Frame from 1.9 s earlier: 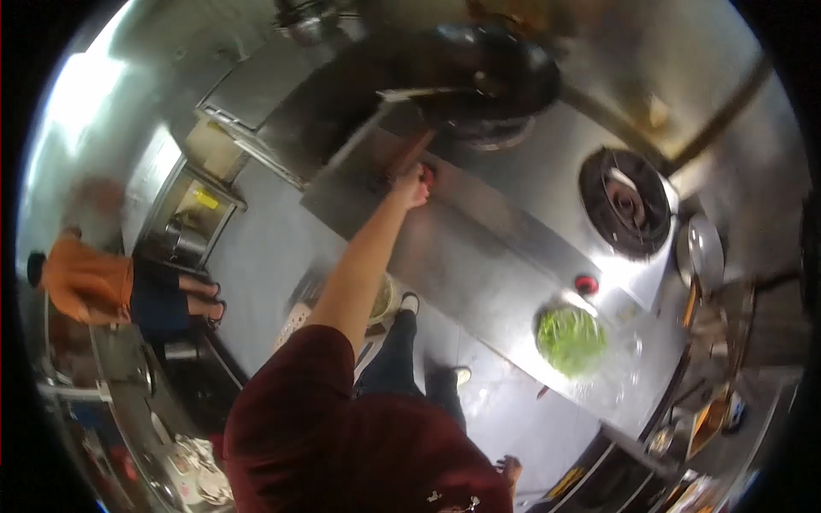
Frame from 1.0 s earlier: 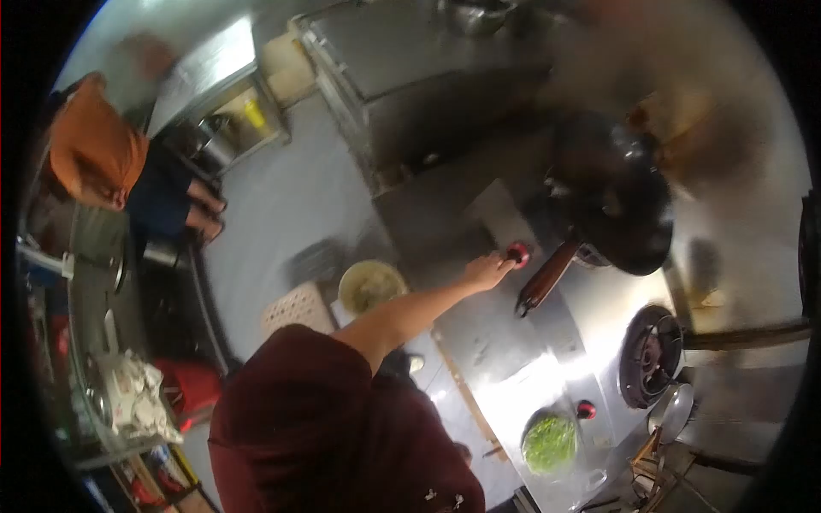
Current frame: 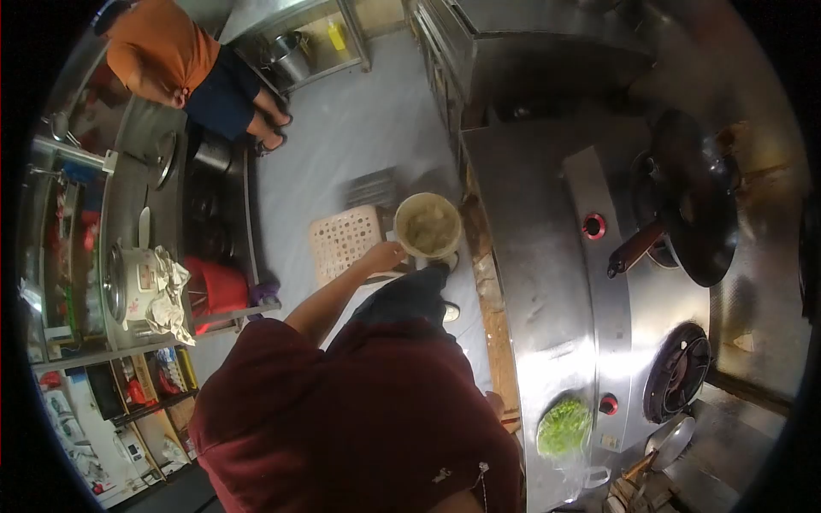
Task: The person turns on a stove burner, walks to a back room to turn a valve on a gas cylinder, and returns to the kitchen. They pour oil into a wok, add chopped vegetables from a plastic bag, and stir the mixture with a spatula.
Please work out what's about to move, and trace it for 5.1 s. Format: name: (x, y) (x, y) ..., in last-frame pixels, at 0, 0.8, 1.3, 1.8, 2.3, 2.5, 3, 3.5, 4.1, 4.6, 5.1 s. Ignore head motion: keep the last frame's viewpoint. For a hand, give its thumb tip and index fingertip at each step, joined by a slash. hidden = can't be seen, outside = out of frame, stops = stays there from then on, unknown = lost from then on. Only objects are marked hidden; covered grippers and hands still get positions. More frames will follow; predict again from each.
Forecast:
left hand: (406, 252)/(400, 254) (493, 38)/(498, 48) outside outside outside/(607, 5) (610, 0)/(612, 7) (589, 1)/(594, 11) (472, 37)/(477, 45) stops
right hand: (487, 394)/(484, 392) (672, 388)/(677, 364) (703, 43)/(703, 46) (711, 85)/(709, 85) (676, 40)/(677, 44) (641, 8)/(650, 19) outside outside outside outside outside

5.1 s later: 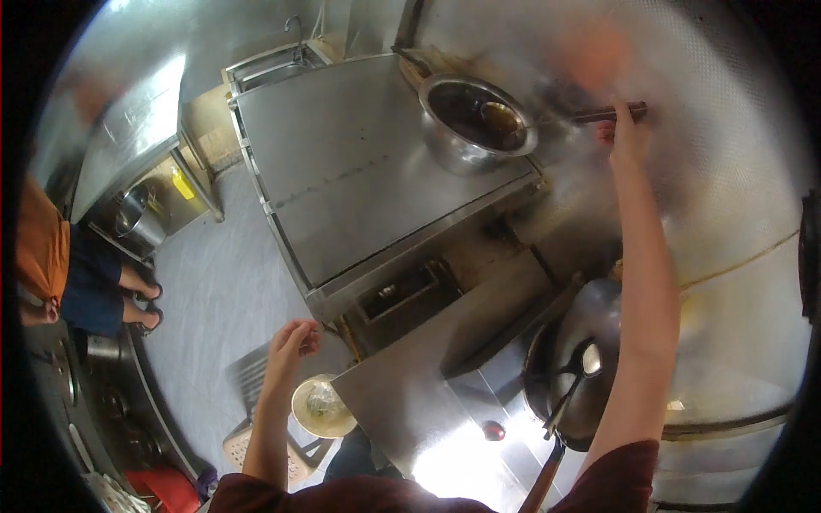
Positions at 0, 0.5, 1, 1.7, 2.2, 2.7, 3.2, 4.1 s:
ladle with dark wooden handle: (554, 119) (599, 155) (684, 267) (651, 433) (628, 451) (690, 319) (546, 140) hidden
left hand: (304, 325)/(314, 328) (318, 331)/(328, 333) (476, 440)/(470, 453) (485, 438)/(479, 440) (381, 451)/(385, 452) (358, 425)/(365, 428) (330, 409)/(337, 411) (345, 396)/(355, 391)
right hand: (613, 96)/(615, 108) (664, 144)/(661, 152) (743, 284)/(735, 284) (676, 437)/(675, 434) (615, 485)/(621, 483) (731, 358)/(723, 360) (576, 140)/(579, 139) (691, 417)/(717, 382)

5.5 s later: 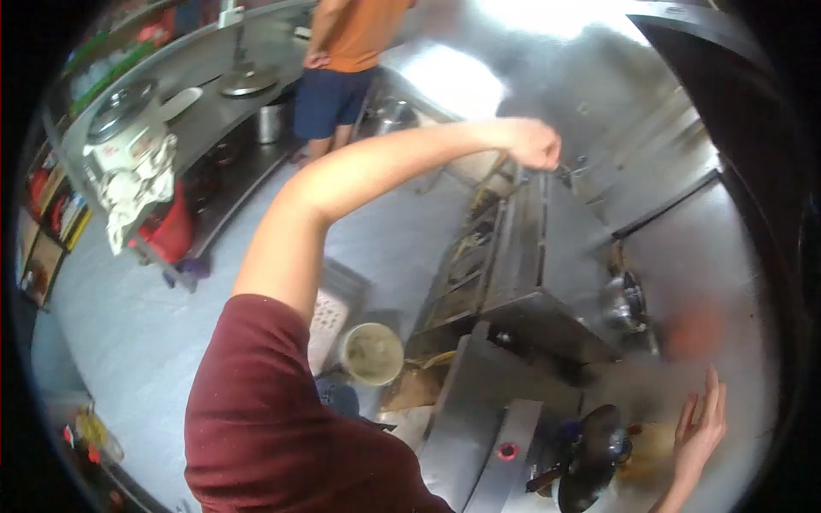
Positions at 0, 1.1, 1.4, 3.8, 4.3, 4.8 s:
left hand: (553, 167)/(550, 160) (142, 212)/(149, 211) (170, 146)/(179, 147) unknown

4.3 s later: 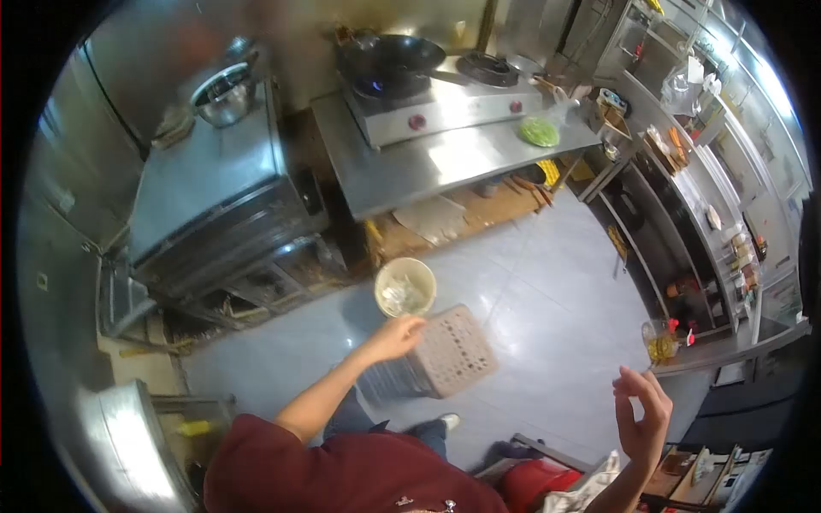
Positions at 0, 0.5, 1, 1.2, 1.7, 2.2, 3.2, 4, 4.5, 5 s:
metal spatula: hidden hidden hidden hidden hidden (400, 60) (432, 47) (411, 60) (425, 56) (425, 51)
left hand: (419, 329)/(422, 317) (546, 360)/(544, 351) (539, 274)/(534, 271) (540, 231)/(534, 229) (507, 188)/(499, 189) (439, 156)/(435, 158) (407, 145)/(404, 146) (408, 148)/(404, 148) (407, 147)/(403, 148) (398, 153)/(394, 154)
right hand: (624, 395)/(627, 367) (709, 397)/(712, 381) (696, 273)/(694, 261) (677, 201)/(671, 192) (593, 84)/(586, 84) (408, 66)/(409, 62) (456, 29)/(455, 26) (449, 39)/(443, 37) (457, 41)/(451, 41) (450, 50)/(448, 51)

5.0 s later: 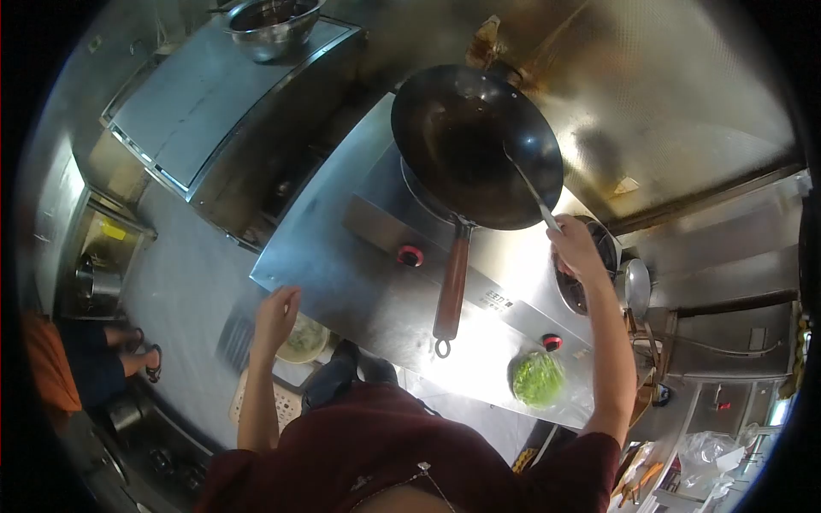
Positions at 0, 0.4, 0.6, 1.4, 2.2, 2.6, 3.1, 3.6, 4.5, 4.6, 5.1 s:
metal spatula: (529, 186) (533, 209) (510, 157) (556, 198) (524, 223) stops
clear plastic bag of chopped greens: (540, 380) (540, 380) (540, 380) (540, 380) (540, 380) (540, 380) (541, 383) (537, 378) (566, 396) (569, 404) (565, 406)
left hand: (297, 297)/(298, 290) (301, 289)/(303, 282) (285, 298)/(286, 292) (310, 293)/(312, 285) (415, 339)/(417, 336) (570, 414)/(583, 393) (576, 414)/(589, 398) (414, 249)/(413, 260) (509, 379)/(498, 379) (520, 384)/(515, 389) (543, 398)/(553, 397)
right hand: (548, 232)/(550, 225) (574, 241)/(575, 233) (560, 201)/(559, 191) (621, 238)/(620, 225) (621, 363)/(626, 352) (600, 423)/(606, 417) (568, 408)/(583, 392) (540, 411)/(560, 386) (623, 416)/(616, 414) (636, 427)/(628, 424) (637, 453)/(628, 451)

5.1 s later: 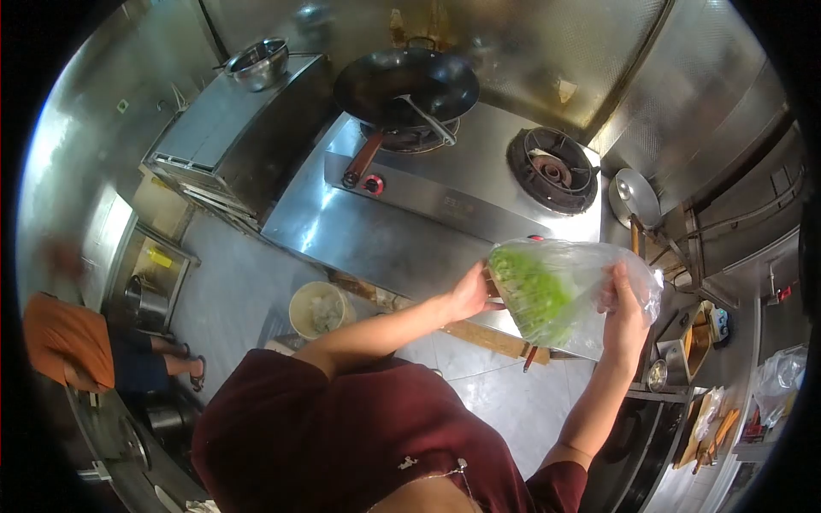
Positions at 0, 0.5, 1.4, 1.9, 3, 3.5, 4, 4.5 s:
clear plastic bag of chopped greens: (552, 292) (569, 290) (411, 40) (391, 72) (419, 80) (415, 46) (410, 37) (415, 33)
left hand: (490, 253)/(515, 265) (503, 239)/(517, 251) outside outside/(379, 4) (365, 64)/(363, 67) outside outside outside
right hand: (619, 265)/(609, 272) (655, 258)/(640, 269) (483, 11)/(479, 16) (405, 10)/(409, 15) (410, 1)/(412, 5) (441, 0)/(445, 2) outside outside

